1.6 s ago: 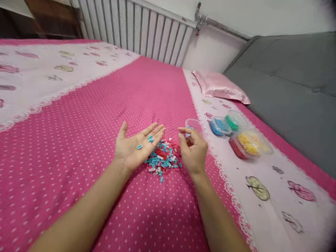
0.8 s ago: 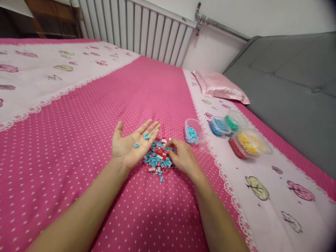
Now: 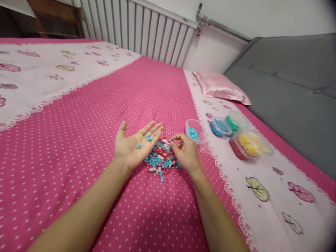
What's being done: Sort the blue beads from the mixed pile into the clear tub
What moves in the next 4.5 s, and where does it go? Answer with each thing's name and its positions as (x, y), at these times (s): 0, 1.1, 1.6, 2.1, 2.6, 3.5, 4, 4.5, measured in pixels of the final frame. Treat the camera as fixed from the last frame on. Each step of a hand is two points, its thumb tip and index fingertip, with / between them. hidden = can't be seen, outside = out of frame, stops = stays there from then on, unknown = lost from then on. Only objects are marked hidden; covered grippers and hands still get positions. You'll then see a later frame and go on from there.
handful of light blue beads: (148, 139) (161, 148) (152, 141) (151, 140) (155, 144) (160, 147) (152, 142) (152, 141)
left hand: (129, 121)/(153, 122) (145, 126)/(168, 133) (135, 123)/(157, 126) (133, 123)/(156, 125) (139, 125)/(162, 129) (145, 126)/(169, 133) (135, 124)/(158, 127) (136, 124)/(157, 126)
right hand: (173, 143)/(171, 141) (178, 135)/(177, 130) (179, 140)/(175, 136) (173, 148)/(170, 148) (190, 131)/(188, 127) (185, 134)/(185, 126) (180, 143)/(176, 140) (178, 154)/(173, 149)

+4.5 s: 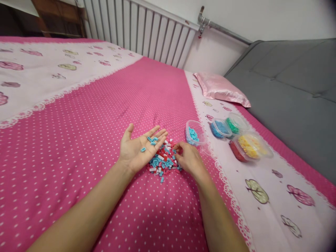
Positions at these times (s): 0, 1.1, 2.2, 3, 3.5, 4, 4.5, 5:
handful of light blue beads: (152, 141) (153, 142) (161, 148) (152, 142) (152, 141) (152, 142) (158, 147) (159, 145)
left hand: (137, 124)/(158, 127) (138, 125)/(158, 127) (147, 128)/(169, 134) (134, 125)/(156, 126) (136, 125)/(157, 127) (136, 125)/(158, 127) (144, 128)/(165, 133) (146, 128)/(167, 133)
right hand: (178, 154)/(174, 150) (180, 139)/(176, 134) (182, 137)/(181, 126) (177, 150)/(171, 145) (178, 151)/(173, 148) (176, 143)/(175, 139) (182, 135)/(183, 129) (179, 138)/(176, 128)

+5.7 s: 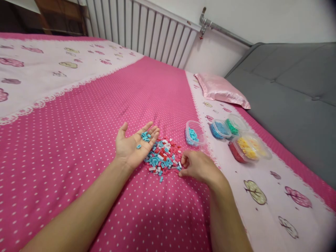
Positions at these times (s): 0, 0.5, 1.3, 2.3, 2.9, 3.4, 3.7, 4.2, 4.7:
handful of light blue beads: (146, 137) (147, 137) (147, 138) (162, 146) (156, 142) (156, 142) (156, 142) (158, 144) (160, 145)
left hand: (129, 124)/(150, 123) (129, 123)/(151, 123) (131, 124)/(152, 125) (147, 126)/(169, 135) (141, 123)/(163, 129) (140, 123)/(163, 129) (141, 123)/(165, 130) (144, 125)/(167, 133) (146, 126)/(169, 134)
right hand: (182, 173)/(183, 167) (181, 147)/(179, 145) (174, 147)/(173, 146) (188, 133)/(186, 127) (181, 158)/(178, 156) (181, 167)/(178, 160) (183, 158)/(180, 154) (197, 132)/(195, 127) (182, 137)/(181, 127)

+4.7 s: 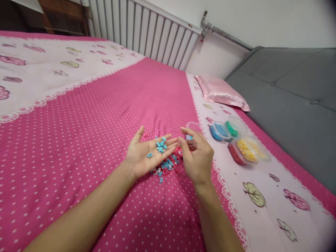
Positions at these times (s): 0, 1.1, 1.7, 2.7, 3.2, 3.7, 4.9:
handful of light blue beads: (161, 146) (131, 137) (139, 138) (155, 149) (130, 135) hidden (158, 161)
left hand: (147, 127)/(170, 135) (132, 127)/(132, 130) (139, 129)/(144, 131) (157, 139)/(166, 140) (145, 135)/(144, 133) (144, 140)/(143, 139) (147, 138)/(166, 132)
right hand: (183, 138)/(182, 129) (183, 162)/(177, 161) (181, 147)/(180, 146) (187, 139)/(186, 131) (184, 139)/(183, 132) (182, 140)/(181, 133) (171, 148)/(164, 141)

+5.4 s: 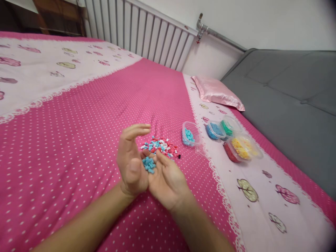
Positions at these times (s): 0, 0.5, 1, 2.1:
handful of light blue beads: (149, 165) (204, 138) hidden hidden
left hand: (135, 153)/(147, 134) (124, 129)/(134, 121) (126, 128)/(135, 122) (104, 215)/(101, 181)
right hand: (157, 149)/(151, 150) (220, 133)/(209, 128) (228, 132)/(213, 122) (185, 171)/(183, 161)

